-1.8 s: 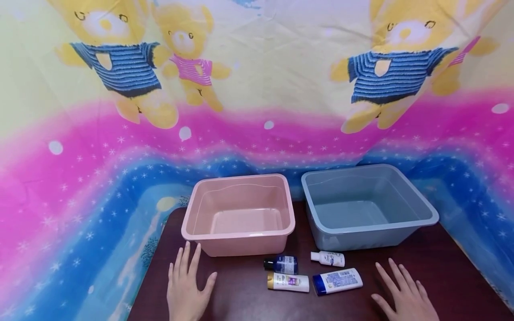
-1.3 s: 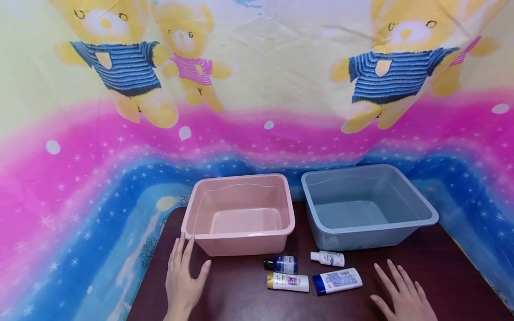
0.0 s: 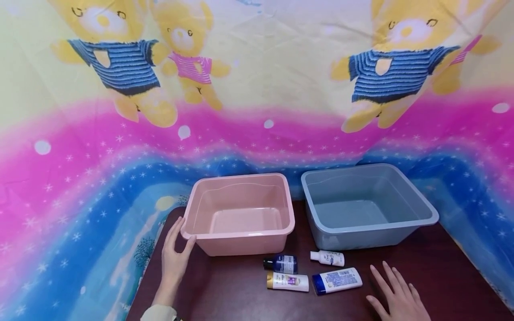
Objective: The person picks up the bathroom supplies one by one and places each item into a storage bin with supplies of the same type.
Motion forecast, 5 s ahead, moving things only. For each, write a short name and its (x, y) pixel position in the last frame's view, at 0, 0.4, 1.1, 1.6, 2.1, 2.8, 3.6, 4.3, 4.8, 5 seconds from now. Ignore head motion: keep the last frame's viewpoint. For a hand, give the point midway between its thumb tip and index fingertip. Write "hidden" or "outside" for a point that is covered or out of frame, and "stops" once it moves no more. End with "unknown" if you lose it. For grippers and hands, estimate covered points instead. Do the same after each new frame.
right hand: (371, 280) (370, 280) (367, 280) (361, 279) (352, 282) (336, 287) (316, 285) (301, 286) (300, 283) (299, 281)

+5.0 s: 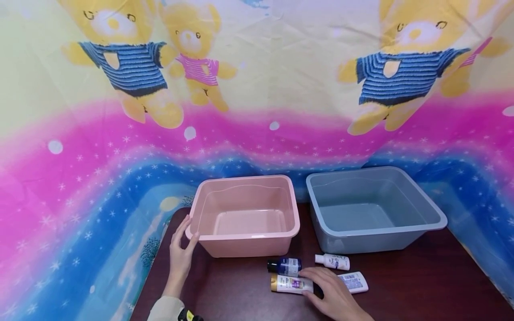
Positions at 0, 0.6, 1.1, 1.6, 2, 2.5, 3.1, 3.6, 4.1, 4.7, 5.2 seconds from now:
right hand: (304, 284) (300, 277) (296, 271) (294, 268) (290, 265) stops

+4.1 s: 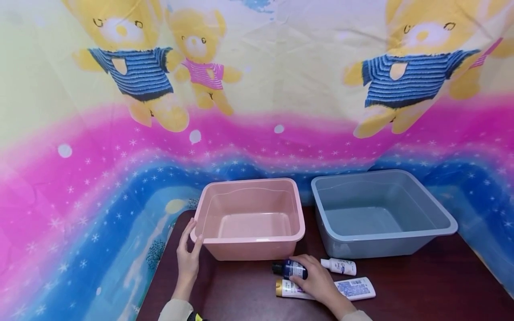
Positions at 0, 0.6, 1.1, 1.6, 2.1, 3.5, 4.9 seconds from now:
dark blue bottle with black cap: (291, 269) (292, 270) (291, 271) (290, 273) (289, 267) (284, 247) (281, 228)
right hand: (293, 269) (293, 270) (292, 272) (292, 273) (290, 269) (285, 247) (282, 228)

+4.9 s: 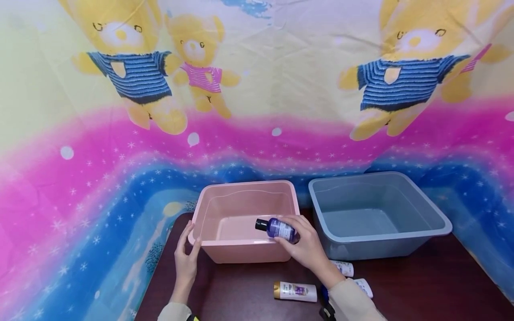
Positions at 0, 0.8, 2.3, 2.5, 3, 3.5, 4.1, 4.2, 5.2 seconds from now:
dark blue bottle with black cap: (279, 229) (274, 223) (273, 213) (273, 212) (274, 210) (277, 209) (281, 209) (281, 209) (268, 223)
right hand: (280, 230) (277, 224) (274, 212) (274, 211) (275, 209) (277, 209) (279, 208) (279, 207) (284, 201)

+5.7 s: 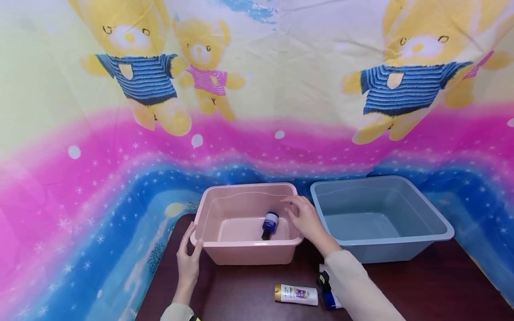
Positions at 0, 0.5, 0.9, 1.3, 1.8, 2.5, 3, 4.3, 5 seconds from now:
small white bottle with white cap: (322, 268) (322, 268) (322, 268) (322, 268) (322, 268) (322, 268) (322, 268) (322, 268) (344, 273)
right hand: (286, 205) (287, 209) (289, 213) (293, 218) (303, 227) (313, 244) (320, 254) (346, 270) (346, 272)

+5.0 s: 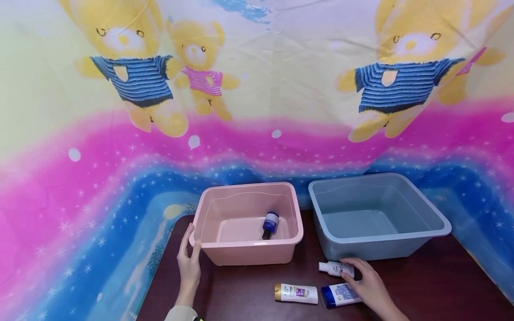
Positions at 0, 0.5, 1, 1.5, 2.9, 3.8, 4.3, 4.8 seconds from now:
small white bottle with white cap: (337, 269) (337, 269) (335, 269) (335, 271) (335, 268) (333, 269) (331, 267) (328, 263)

